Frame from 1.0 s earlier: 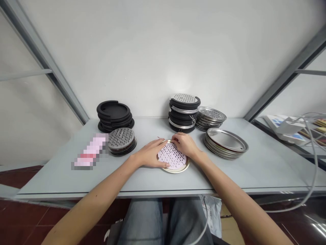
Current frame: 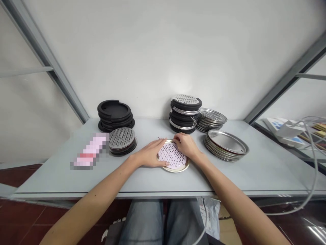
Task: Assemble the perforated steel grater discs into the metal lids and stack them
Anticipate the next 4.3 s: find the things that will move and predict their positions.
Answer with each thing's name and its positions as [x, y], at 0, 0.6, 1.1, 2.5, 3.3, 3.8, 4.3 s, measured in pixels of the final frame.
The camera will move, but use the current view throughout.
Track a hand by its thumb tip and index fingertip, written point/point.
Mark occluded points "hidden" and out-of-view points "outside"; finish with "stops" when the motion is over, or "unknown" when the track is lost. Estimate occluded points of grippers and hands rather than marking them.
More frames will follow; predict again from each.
pale pink perforated disc: [172, 155] [172, 156] [168, 151] [169, 151] [169, 147] [171, 135] [165, 137]
shiny gold metal lid: [174, 157] [173, 158] [170, 153] [170, 154] [171, 152] [172, 149] [172, 149]
left hand: [169, 166]/[168, 139] [169, 166]/[170, 140] [164, 161]/[161, 135] [161, 156]/[167, 139] [162, 153]/[165, 136] [168, 150]/[162, 126] [170, 155]/[160, 123]
right hand: [175, 139]/[174, 140] [175, 139]/[174, 140] [182, 138]/[181, 138] [176, 144]/[176, 144] [179, 140]/[175, 133] [181, 130]/[183, 124] [173, 132]/[177, 123]

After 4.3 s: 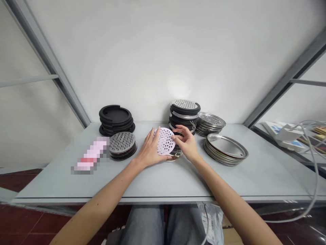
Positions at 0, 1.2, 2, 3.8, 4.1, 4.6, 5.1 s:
pale pink perforated disc: [164, 141] [123, 138] [120, 140] stops
shiny gold metal lid: [173, 153] [169, 149] [169, 149] hidden [228, 140] [223, 143] [228, 144]
left hand: [170, 159]/[159, 128] [134, 144]/[120, 128] [154, 145]/[154, 133] [162, 144]/[162, 133] [165, 148]/[166, 139] [164, 148]/[167, 140] [163, 149]/[165, 146]
right hand: [172, 136]/[176, 127] [177, 138]/[174, 139] [184, 135]/[181, 135] unknown

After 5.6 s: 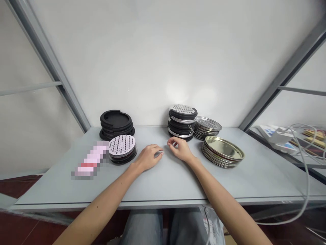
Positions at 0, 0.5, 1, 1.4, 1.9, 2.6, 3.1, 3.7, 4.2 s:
black round notched holder: [183, 113] [183, 113] [181, 114] [182, 112] [162, 147] [163, 153] [165, 145] [166, 146] [180, 141]
perforated steel lid: [183, 109] [183, 109] [181, 109] [181, 107] [162, 140] [161, 147] [164, 142] [163, 143] [160, 139]
left hand: [162, 153]/[164, 152] [161, 152]/[163, 151] [161, 152]/[163, 151] [160, 151]/[162, 149] [152, 141]/[153, 137] [159, 147]/[161, 146] [162, 152]/[165, 143] [161, 151]/[165, 144] [153, 142]/[155, 140]
right hand: [170, 144]/[168, 145] [180, 134]/[179, 126] [176, 118]/[178, 110] [178, 117]/[179, 109] [167, 156]/[161, 149] [164, 165]/[162, 151] [174, 148]/[170, 143] [174, 151]/[170, 144] [195, 133]/[190, 130]

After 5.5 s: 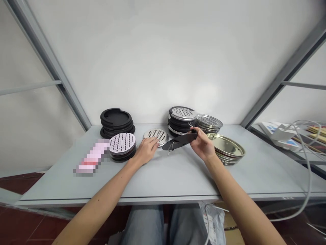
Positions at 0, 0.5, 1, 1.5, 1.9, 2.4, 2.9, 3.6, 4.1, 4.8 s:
black round notched holder: [180, 142] [178, 143] [172, 137] [170, 127] [129, 114] [126, 116] [119, 117] stops
left hand: [157, 144]/[160, 140] [169, 157]/[170, 148] [159, 143]/[158, 146] [139, 122]/[142, 116] [109, 117]/[110, 114] [109, 117]/[112, 112] [113, 119]/[112, 113] [112, 118]/[110, 112] [110, 115]/[110, 111] [157, 143]/[160, 138]
right hand: [198, 130]/[194, 128] [195, 132]/[193, 127] [188, 139]/[184, 130] [180, 133]/[180, 126] [142, 119]/[136, 115] [138, 120]/[132, 115] [125, 125]/[129, 113] [121, 122]/[130, 112] [132, 119]/[134, 114] [170, 141]/[164, 136]

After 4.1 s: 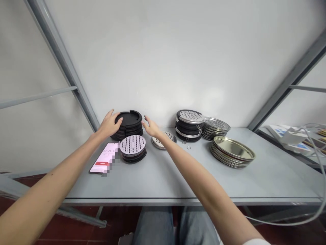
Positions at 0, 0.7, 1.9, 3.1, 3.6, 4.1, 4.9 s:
left hand: [122, 118]/[121, 114] [167, 145]/[170, 141] [165, 149]/[168, 144] [168, 149]/[170, 139] [167, 150]/[167, 137] [167, 148]/[168, 141] [168, 146]/[164, 136]
right hand: [142, 122]/[143, 117] [180, 143]/[173, 139] [170, 150]/[169, 140] [173, 150]/[171, 138] [174, 150]/[172, 138] [174, 146]/[171, 140] [173, 149]/[173, 136]

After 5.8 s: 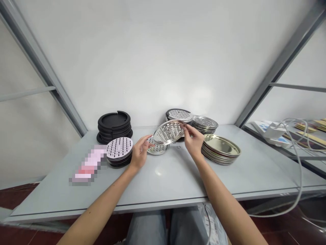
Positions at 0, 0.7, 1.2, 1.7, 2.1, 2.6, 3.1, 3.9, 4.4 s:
perforated steel lid: [169, 132] [211, 115] [206, 119] stops
steel lid with grater disc insert: [157, 146] [157, 146] [157, 146] [157, 146] [155, 145] [154, 145] [160, 152] [164, 162] [164, 153]
left hand: [148, 141]/[152, 136] [151, 142]/[157, 145] [154, 144]/[159, 149] [155, 145]/[158, 151] [156, 149]/[158, 149] [156, 155]/[157, 152] [158, 161]/[160, 162] [161, 178]/[162, 147] [160, 164]/[158, 145]
right hand: [185, 129]/[183, 124] [218, 119]/[222, 118] [214, 121]/[217, 120] [218, 123]/[218, 124] [218, 120]/[215, 120] [163, 145]/[158, 143] [166, 145]/[163, 143] [167, 149]/[164, 149] [174, 138]/[172, 139]

